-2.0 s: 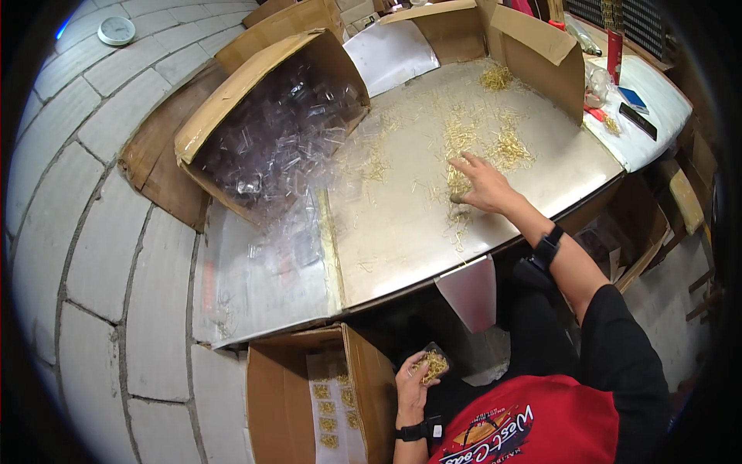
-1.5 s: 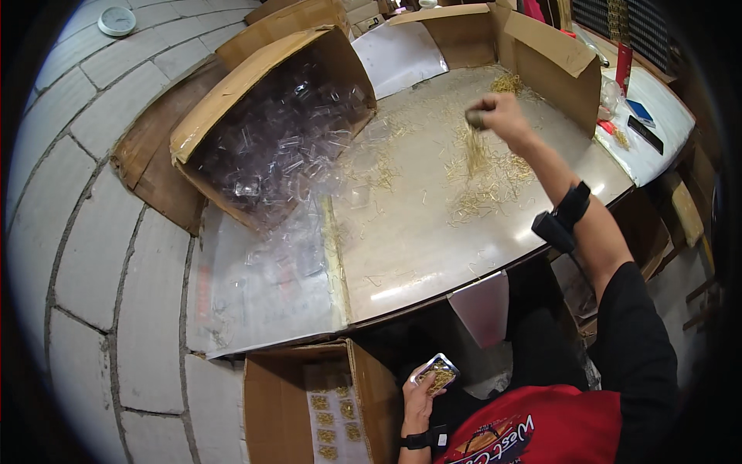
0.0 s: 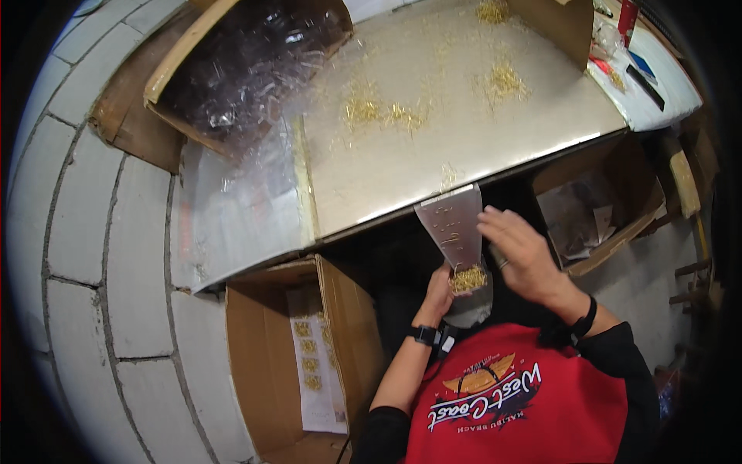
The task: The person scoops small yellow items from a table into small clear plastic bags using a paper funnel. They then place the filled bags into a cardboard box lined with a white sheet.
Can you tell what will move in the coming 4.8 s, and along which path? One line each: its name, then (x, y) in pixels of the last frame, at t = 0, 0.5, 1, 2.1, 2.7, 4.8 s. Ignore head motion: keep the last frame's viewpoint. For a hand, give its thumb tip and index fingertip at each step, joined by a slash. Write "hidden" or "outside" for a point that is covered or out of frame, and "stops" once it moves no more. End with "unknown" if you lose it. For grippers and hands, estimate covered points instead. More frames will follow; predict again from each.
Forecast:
clear plastic box of gold clips: (467, 280) (464, 293) (461, 302) (459, 292) (442, 291) (380, 377)
left hand: (449, 257)/(466, 257) (448, 271)/(466, 277) (435, 273)/(459, 280) (447, 305)/(453, 272) (420, 281)/(438, 266) (365, 383)/(365, 379)
right hand: (504, 248)/(484, 227) (508, 279)/(498, 268) (455, 280)/(452, 274) (466, 273)/(472, 275) (465, 294)/(448, 274) (473, 289)/(456, 281)

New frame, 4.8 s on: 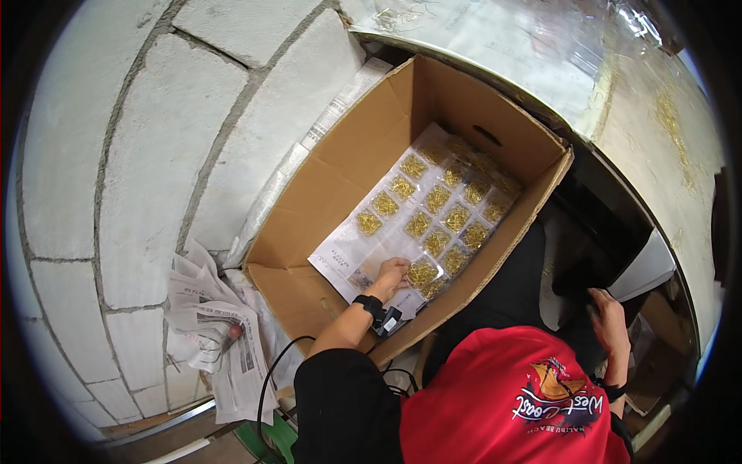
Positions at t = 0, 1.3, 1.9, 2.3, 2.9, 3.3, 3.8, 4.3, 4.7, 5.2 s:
clear plastic box of gold clips: hidden hidden (626, 55) (674, 199) (591, 282) (579, 292) (589, 293) (579, 297) (568, 287) (572, 291)
left hand: (407, 267)/(409, 262) (566, 60)/(554, 51) (626, 87)/(624, 81) (671, 197)/(678, 200) (597, 267)/(599, 260) (591, 260)/(587, 273) (600, 257)/(601, 271) (590, 269)/(589, 283) (578, 263)/(580, 271) (583, 267)/(583, 274)
right hand: (593, 311)/(592, 291) (681, 208)/(677, 186) (681, 221)/(681, 198) (687, 210)/(676, 200) (662, 250)/(662, 235) (669, 198)/(673, 179) (651, 245)/(667, 224) (664, 307)/(674, 290) (692, 209)/(699, 199) (665, 210)/(673, 190)

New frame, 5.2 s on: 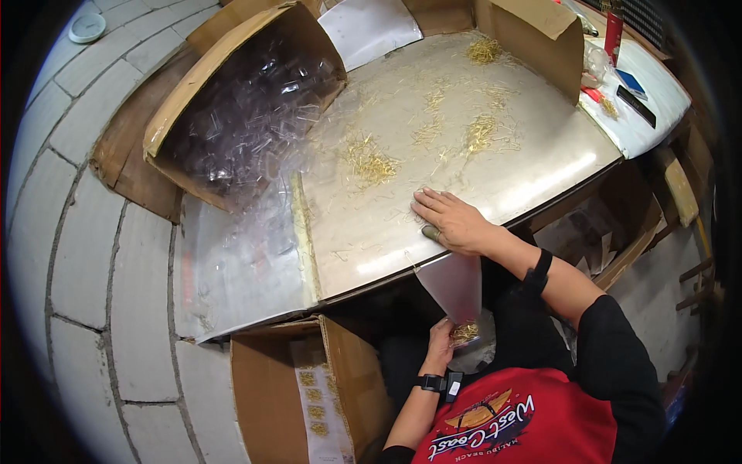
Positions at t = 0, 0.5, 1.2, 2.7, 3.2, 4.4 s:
clear plastic box of gold clips: (465, 333) (465, 333) (473, 323) (454, 357) (470, 361) (444, 344)
left hand: (452, 315)/(462, 313) (455, 321)/(464, 316) (450, 306)/(467, 302) (438, 331)/(462, 340) (449, 330)/(471, 340) (426, 332)/(439, 319)
right hand: (430, 221)/(422, 196) (450, 199)/(446, 180) (489, 305)/(469, 294) (472, 323)/(460, 324) (462, 340)/(458, 337) (460, 361)/(445, 339)

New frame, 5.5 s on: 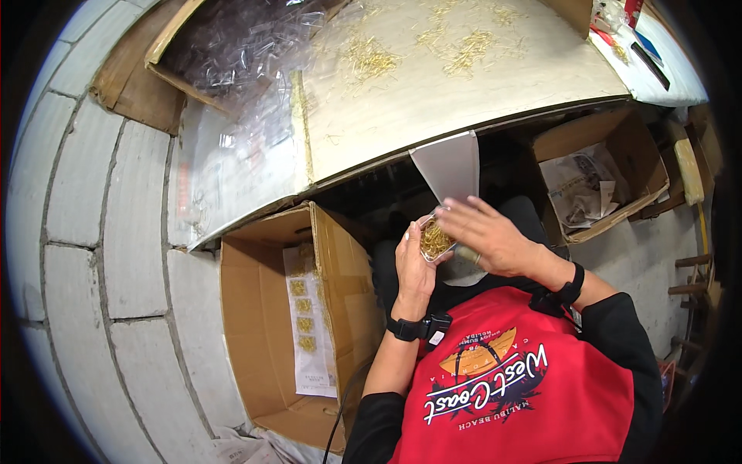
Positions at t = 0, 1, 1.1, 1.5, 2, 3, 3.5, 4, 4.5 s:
clear plastic box of gold clips: (436, 238) (440, 241) (435, 241) (435, 233) (436, 240) (432, 229) (254, 310) (339, 344) (327, 345)
left hand: (414, 224)/(431, 218) (412, 226)/(438, 217) (411, 227)/(434, 215) (428, 237)/(433, 212) (410, 228)/(430, 215) (398, 223)/(419, 211) (246, 309)/(255, 300) (328, 349)/(329, 348) (282, 331)/(282, 328)
right hand: (462, 253)/(441, 224) (459, 234)/(445, 210) (452, 248)/(435, 225) (454, 246)/(436, 225) (456, 258)/(442, 228) (475, 230)/(459, 207) (495, 198)/(464, 182) (448, 210)/(413, 202) (431, 149)/(412, 133)

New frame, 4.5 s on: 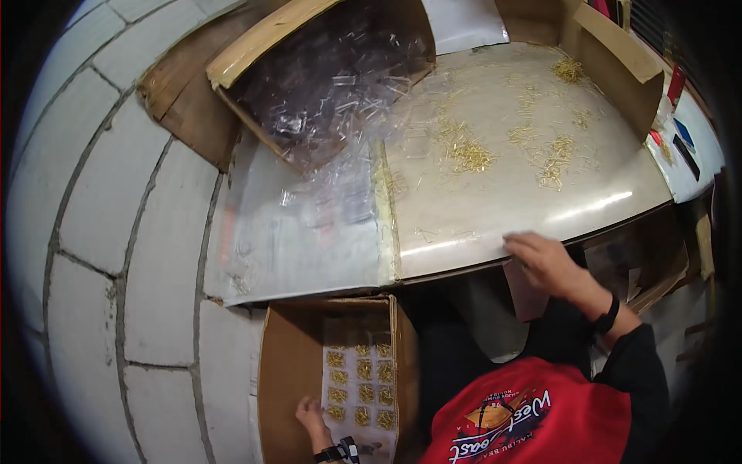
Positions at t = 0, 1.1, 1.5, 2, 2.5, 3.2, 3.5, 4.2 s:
clear plastic box of gold clips: hidden (419, 160) (455, 219) (501, 289) (474, 337) (523, 327) (516, 330) (526, 348)
bunch of gold clips: (468, 154) (493, 209) (505, 209) (521, 208) (512, 207) (521, 320) (516, 329) (525, 348)
left hand: (316, 398)/(315, 395) (427, 181)/(429, 177) (455, 233)/(452, 238) (495, 298)/(484, 283) (474, 329)/(472, 318) (506, 310)/(522, 308) (502, 312)/(519, 313) (513, 324)/(527, 325)
right hand: (520, 260)/(508, 243) (493, 218)/(484, 191) (498, 217)/(496, 188) (518, 274)/(514, 259) (513, 205)/(507, 185) (561, 301)/(554, 287) (544, 330)/(530, 316) (531, 327)/(522, 312)

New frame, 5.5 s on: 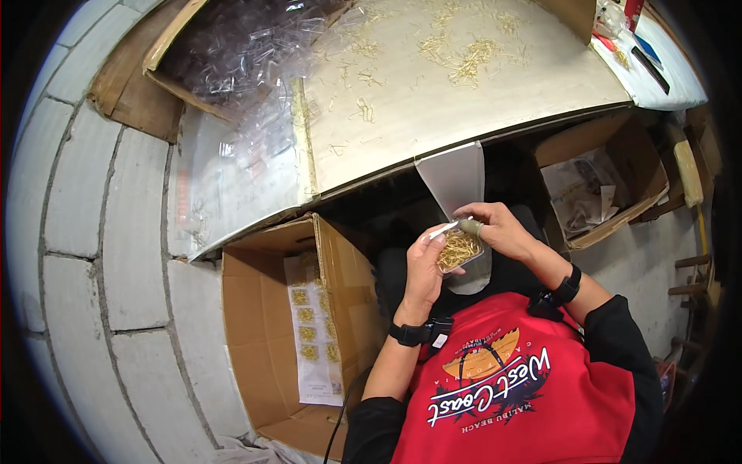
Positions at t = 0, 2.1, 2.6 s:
clear plastic box of gold clips: (456, 247) (439, 252) (433, 246)
bunch of gold clips: (456, 249) (439, 255) (429, 249)
left hand: (440, 235)/(451, 226) (421, 238)/(435, 226) (409, 233)/(429, 228)
right hand: (463, 224)/(455, 219) (457, 263)/(440, 241) (451, 262)/(431, 243)

